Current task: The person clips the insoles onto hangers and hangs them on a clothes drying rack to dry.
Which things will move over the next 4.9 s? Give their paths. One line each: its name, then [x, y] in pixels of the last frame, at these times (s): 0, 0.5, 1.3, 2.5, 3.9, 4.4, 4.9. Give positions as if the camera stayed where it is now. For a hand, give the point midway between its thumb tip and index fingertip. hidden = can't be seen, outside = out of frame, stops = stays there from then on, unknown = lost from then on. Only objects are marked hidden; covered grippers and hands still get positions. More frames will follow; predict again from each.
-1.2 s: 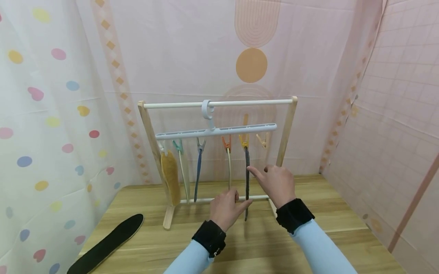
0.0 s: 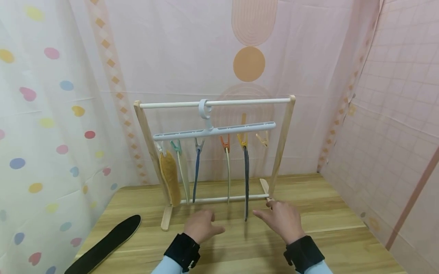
black insole with white edge: [104, 246] [104, 246] [104, 246] hidden hidden hidden [119, 239]
left hand: [210, 225] [190, 235] [151, 236] unknown
right hand: [249, 208] [254, 222] [252, 232] [256, 237] stops

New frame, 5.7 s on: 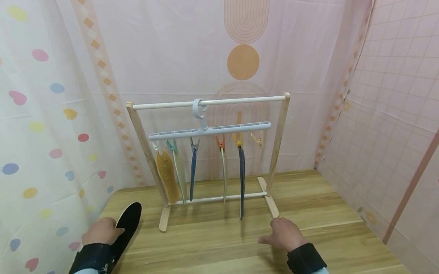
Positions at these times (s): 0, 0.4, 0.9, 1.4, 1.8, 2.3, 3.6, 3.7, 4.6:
black insole with white edge: [122, 238] [131, 235] [149, 231] [170, 226] [184, 224] [206, 220] [241, 210] [241, 210] [248, 199]
left hand: [111, 231] [120, 225] [138, 220] [159, 216] [172, 215] [192, 211] [227, 202] [229, 201] [235, 190]
right hand: [255, 234] [255, 232] [255, 231] [255, 232] [255, 231] [257, 228] [264, 210] [265, 207] [265, 161]

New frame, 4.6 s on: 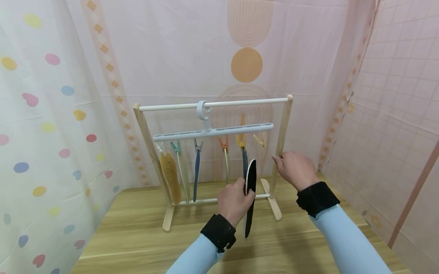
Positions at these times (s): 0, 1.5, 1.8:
black insole with white edge: [250, 199] [253, 190] [253, 190]
right hand: [268, 162] [248, 142] [249, 142]

